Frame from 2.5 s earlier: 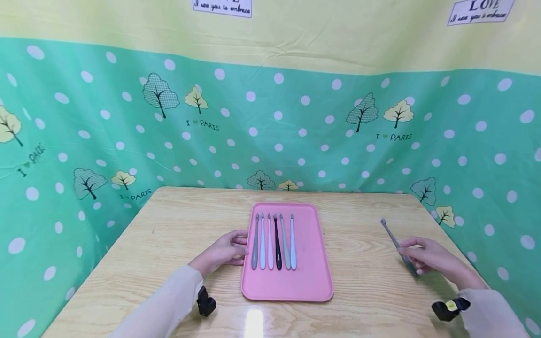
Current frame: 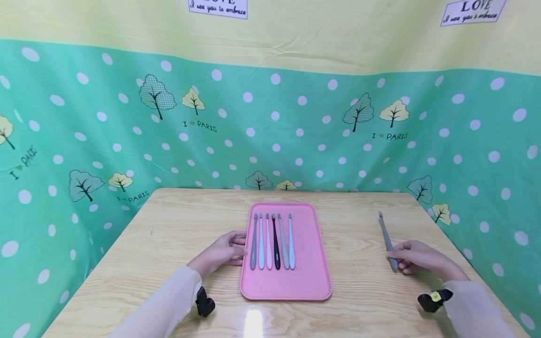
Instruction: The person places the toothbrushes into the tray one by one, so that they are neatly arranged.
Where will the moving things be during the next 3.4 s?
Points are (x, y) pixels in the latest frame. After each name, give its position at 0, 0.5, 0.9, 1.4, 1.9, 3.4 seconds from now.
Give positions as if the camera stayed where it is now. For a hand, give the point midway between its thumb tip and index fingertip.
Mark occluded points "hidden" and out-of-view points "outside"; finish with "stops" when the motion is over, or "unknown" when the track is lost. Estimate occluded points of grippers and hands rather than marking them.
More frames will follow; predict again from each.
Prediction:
gray toothbrush: (388, 241) (367, 240) (345, 238) (322, 238) (309, 239) (301, 241)
right hand: (389, 259) (366, 256) (344, 254) (321, 255) (307, 254) (299, 252)

